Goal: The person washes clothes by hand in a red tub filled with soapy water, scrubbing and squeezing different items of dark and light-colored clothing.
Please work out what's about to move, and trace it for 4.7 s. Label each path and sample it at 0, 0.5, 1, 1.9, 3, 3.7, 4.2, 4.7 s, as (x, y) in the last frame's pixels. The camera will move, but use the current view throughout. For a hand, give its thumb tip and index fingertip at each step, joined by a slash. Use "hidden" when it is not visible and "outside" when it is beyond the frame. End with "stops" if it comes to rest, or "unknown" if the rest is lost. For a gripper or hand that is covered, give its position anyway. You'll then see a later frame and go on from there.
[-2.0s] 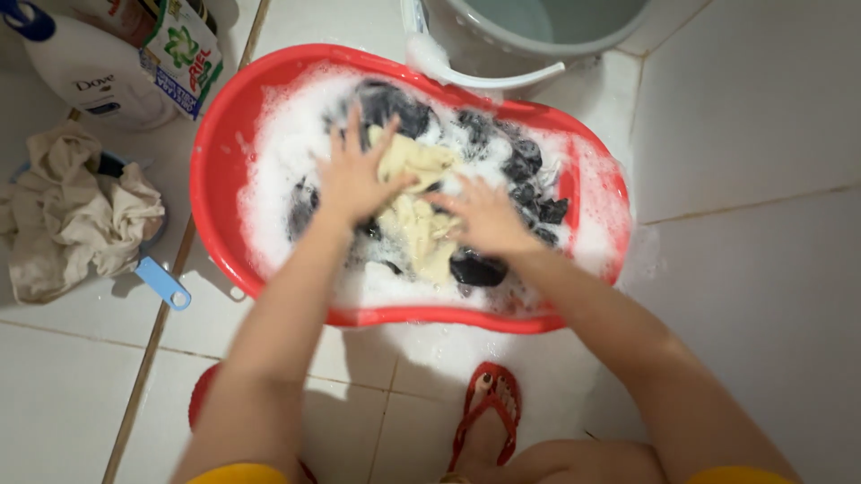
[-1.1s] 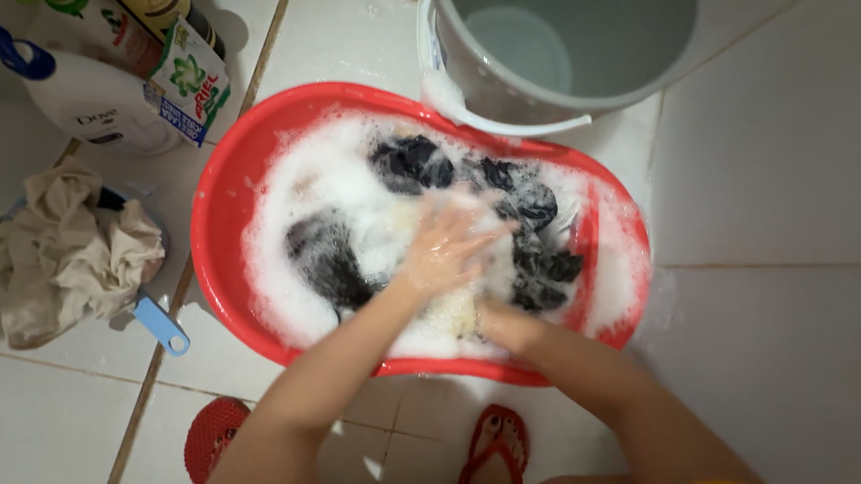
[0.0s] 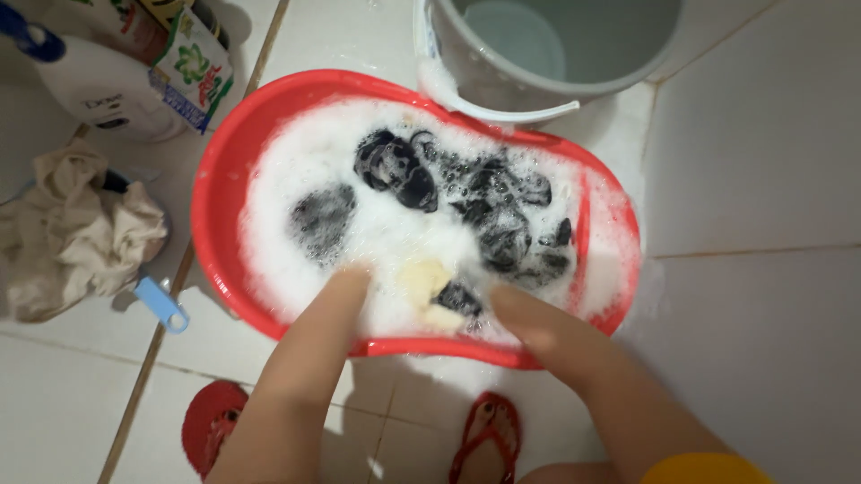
cream garment with black waistband: (433, 289) (445, 169) (421, 213) (413, 261) (423, 217) (411, 274) (433, 215) (518, 166)
left hand: (417, 212)/(402, 190) (449, 256)/(381, 203) (379, 181)/(380, 159) (410, 238)/(399, 216) (375, 215)/(380, 198) (413, 251)/(418, 240) (382, 202)/(384, 144) outside
right hand: (436, 247)/(436, 248) (493, 69)/(474, 74) (437, 241)/(456, 116) (423, 217)/(427, 212) (488, 212)/(471, 208) (440, 273)/(449, 263) (464, 229)/(481, 199) outside

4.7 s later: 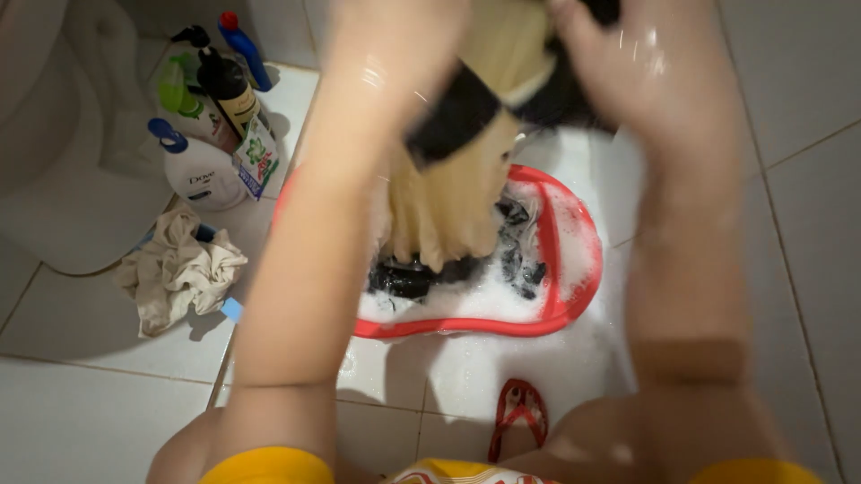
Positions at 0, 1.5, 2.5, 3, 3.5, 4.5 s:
cream garment with black waistband: (464, 134) (435, 229) (467, 204) (454, 227) (502, 191) (445, 225)
left hand: outside (469, 207)/(455, 199) (395, 175)/(408, 159) (420, 163)/(418, 153) (446, 255)/(448, 221) (426, 174)/(430, 153)
right hand: (571, 12)/outside (449, 198)/(431, 202) (549, 152)/(493, 148) (513, 174)/(477, 181) (566, 162)/(520, 156) (482, 201)/(461, 200)

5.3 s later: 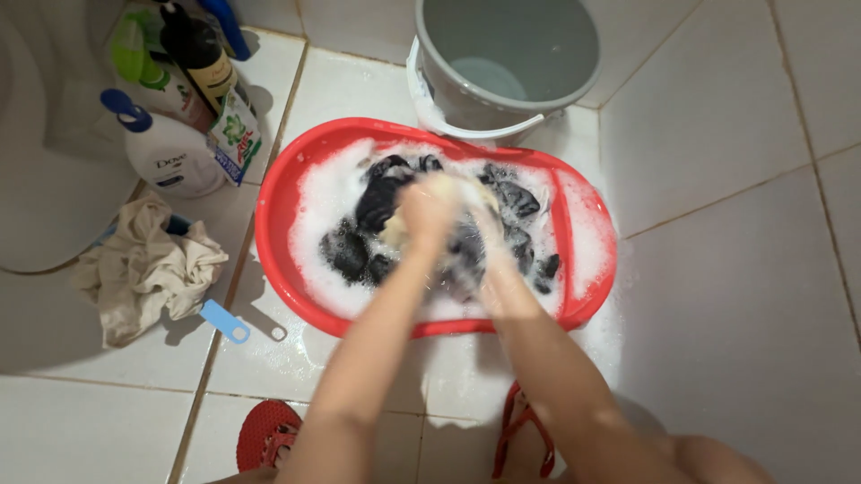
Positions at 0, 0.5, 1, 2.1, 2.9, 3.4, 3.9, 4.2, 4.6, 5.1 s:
cream garment with black waistband: (451, 222) (442, 224) (429, 198) (423, 217) (470, 116) (448, 185) (437, 220) (427, 266) (436, 247) (481, 148)
left hand: (444, 177)/(438, 183) (432, 171)/(407, 155) (429, 174)/(399, 148) (418, 282)/(425, 264) (358, 8)/outside unknown
right hand: (469, 203)/(454, 195) (466, 175)/(448, 182) (460, 184)/(444, 187) (457, 285)/(449, 260) (590, 83)/(591, 24) unknown

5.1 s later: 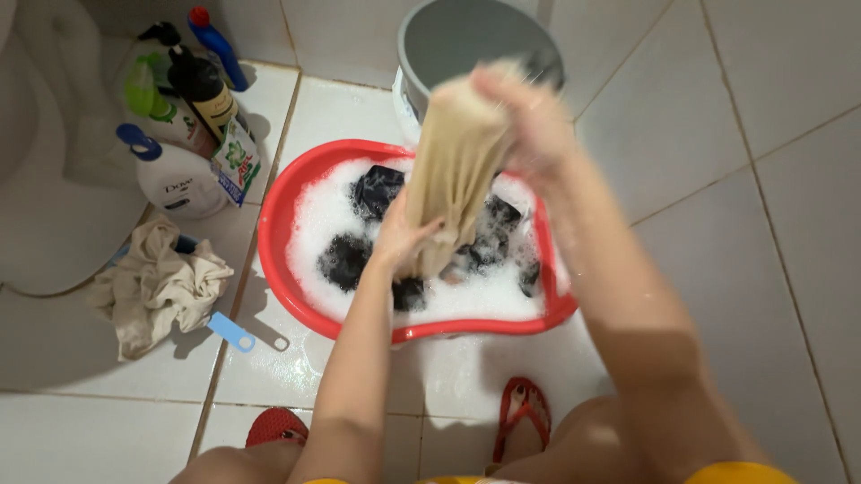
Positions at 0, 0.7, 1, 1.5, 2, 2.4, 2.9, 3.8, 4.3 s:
cream garment with black waistband: (460, 161) (464, 231) (461, 209) (489, 174) (457, 238) (442, 242) (428, 217) (458, 164) (472, 184)
left hand: (439, 217)/(420, 171) (488, 225)/(462, 205) (424, 185)/(410, 161) (399, 220)/(391, 197) (465, 185)/(455, 190) (465, 171)/(454, 141) (388, 184)/(383, 177) (401, 143)/(395, 124) (375, 195)/(383, 190)
right hand: (488, 77)/(472, 83) (452, 181)/(418, 196) (512, 172)/(472, 179) (594, 137)/(533, 108) (476, 194)/(452, 202) (461, 209)/(435, 213) (485, 171)/(443, 180) (520, 169)/(484, 159) (576, 145)/(537, 112)

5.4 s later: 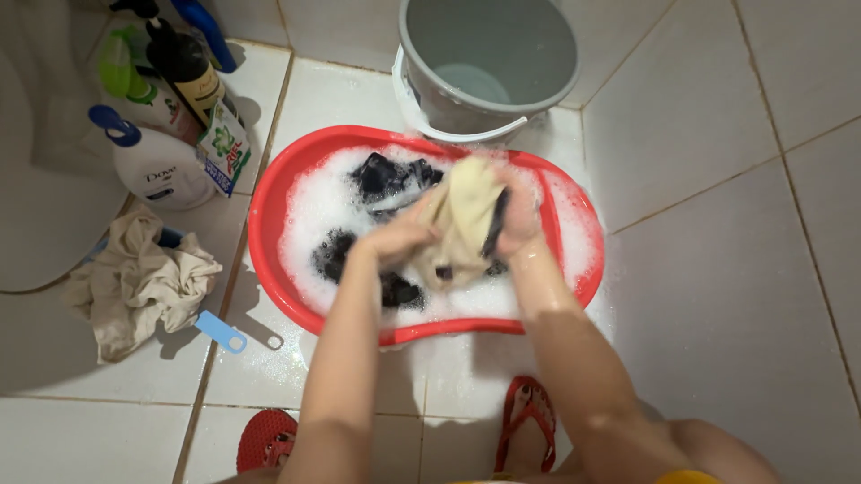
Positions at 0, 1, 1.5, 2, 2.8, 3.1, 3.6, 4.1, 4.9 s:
cream garment with black waistband: (464, 222) (430, 233) (438, 198) (436, 232) (444, 205) (483, 154) (415, 239) (417, 228) (421, 210)
left hand: (444, 223)/(446, 184) (421, 151)/(395, 108) (423, 169)/(420, 156) (493, 206)/(487, 198) (397, 181)/(406, 169) (428, 194)/(428, 170) (440, 255)/(415, 227) (427, 260)/(416, 244) (359, 174)/(370, 172)
right hand: (494, 174)/(469, 169) (469, 197)/(440, 218) (474, 163)/(445, 174) (473, 165)/(449, 168) (447, 156)/(438, 144) (556, 81)/(529, 62) (457, 243)/(469, 232) (439, 271)/(454, 260) (470, 169)/(443, 178)

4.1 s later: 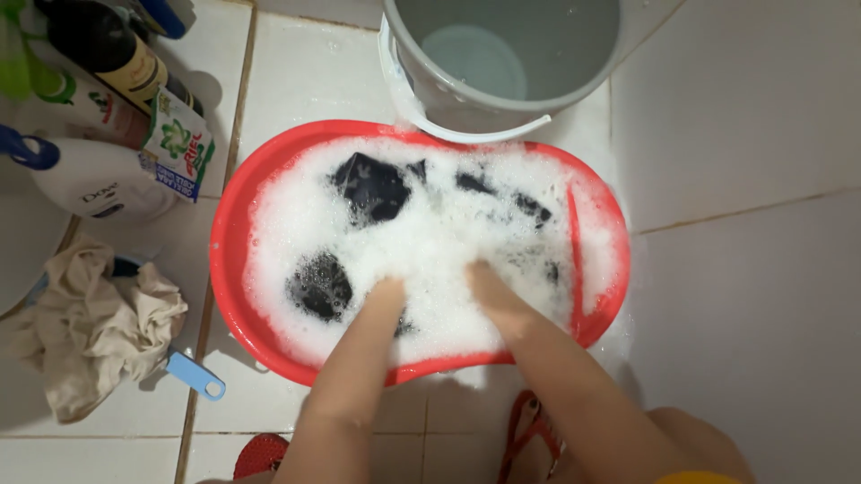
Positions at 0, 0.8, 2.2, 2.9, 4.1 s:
cream garment with black waistband: (413, 237) (416, 221) (452, 207) (448, 222) (490, 211)
left hand: (427, 257)/(414, 238) (338, 180)/(353, 174) (409, 135)/(413, 140) (404, 199)/(420, 199) (429, 169)/(419, 148)
right hand: (441, 264)/(457, 249) (475, 174)/(443, 183) (525, 195)/(547, 151) (485, 204)/(481, 151) (534, 216)/(499, 152)

